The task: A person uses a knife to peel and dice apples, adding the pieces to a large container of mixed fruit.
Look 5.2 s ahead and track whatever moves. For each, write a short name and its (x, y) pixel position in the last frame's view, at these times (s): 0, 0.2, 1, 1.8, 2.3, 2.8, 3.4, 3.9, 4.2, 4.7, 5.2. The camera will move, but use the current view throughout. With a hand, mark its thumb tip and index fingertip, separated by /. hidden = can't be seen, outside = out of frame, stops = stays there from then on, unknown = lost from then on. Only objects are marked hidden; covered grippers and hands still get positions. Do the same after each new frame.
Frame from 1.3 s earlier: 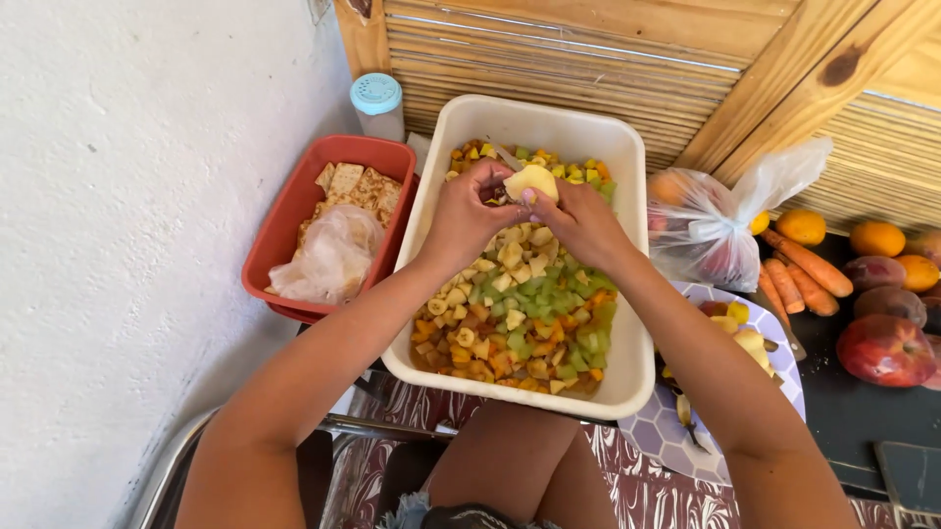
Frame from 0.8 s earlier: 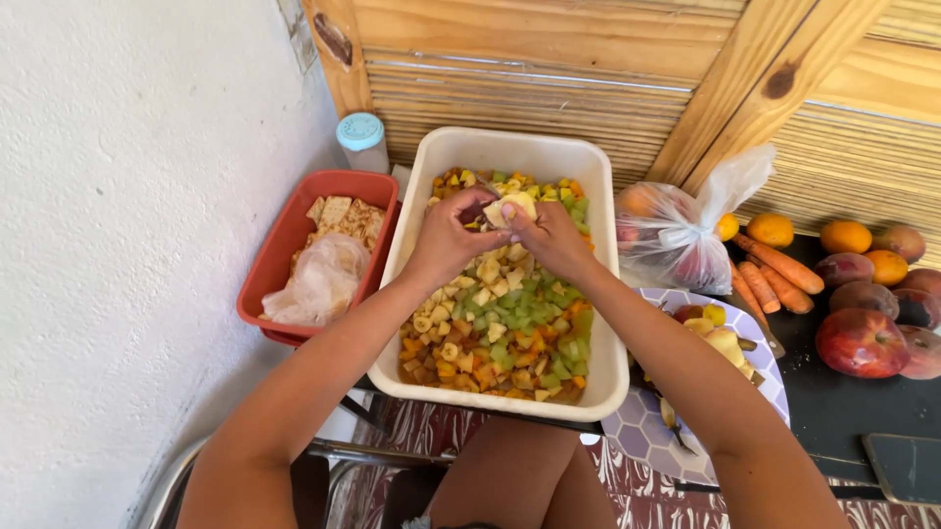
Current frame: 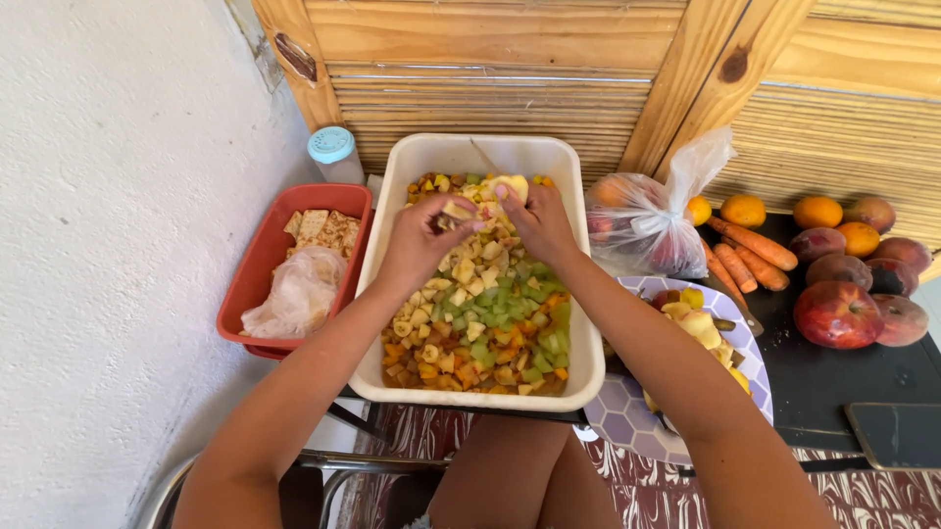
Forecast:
small kitchen knife: (487, 162) (501, 156) (455, 219) (455, 173) (452, 162) (470, 168) (468, 164) (471, 159) (472, 169) (483, 160) (461, 167)
peeled apple piece: (507, 190) (517, 178) (479, 226) (466, 195) (457, 183) (473, 192) (475, 190) (472, 182) (483, 186) (507, 173) (486, 184)
apple core scrap: (457, 210) (435, 186) hidden hidden hidden hidden hidden hidden hidden hidden hidden
left hand: (483, 229)/(479, 210) (448, 190)/(450, 194) (693, 308)/(701, 318) (467, 191)/(438, 180) (467, 194)/(452, 179) (471, 220)/(467, 191) (477, 213)/(470, 190) (474, 196)/(466, 179) (479, 207)/(474, 190) (467, 194)/(462, 180) (477, 194)/(482, 194)
right hand: (501, 184)/(520, 220) (507, 176)/(527, 216) (462, 237)/(495, 230) (461, 210)/(482, 205) (458, 214)/(478, 198) (469, 196)/(486, 206) (469, 197)/(478, 217) (475, 183)/(492, 214) (478, 186)/(503, 227) (495, 175)/(509, 224) (480, 186)/(494, 229)

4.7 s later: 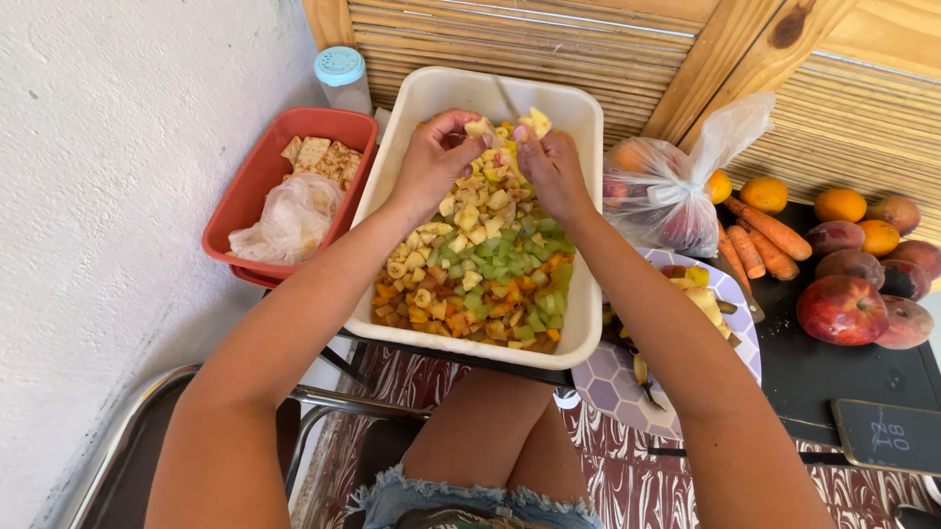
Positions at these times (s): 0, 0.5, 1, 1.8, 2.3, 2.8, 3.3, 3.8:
small kitchen knife: (510, 106) (485, 111) (510, 117) (562, 121) (590, 123) (689, 243) (720, 339) (726, 354)
peeled apple piece: (534, 123) (510, 133) (470, 119) hidden hidden hidden hidden hidden
left hand: (488, 141)/(484, 126) (500, 142)/(504, 143) (483, 127)/(482, 120) (486, 219)/(494, 197) (461, 197)/(476, 184) (503, 160)/(504, 139) (731, 222)/(747, 210) (872, 326)/(892, 318)
right hand: (520, 125)/(528, 180) (504, 134)/(511, 184) (541, 109)/(534, 177) (494, 136)/(530, 149) (577, 147)/(579, 154) (685, 251)/(690, 216) (708, 356)/(724, 334) (715, 372)/(734, 361)

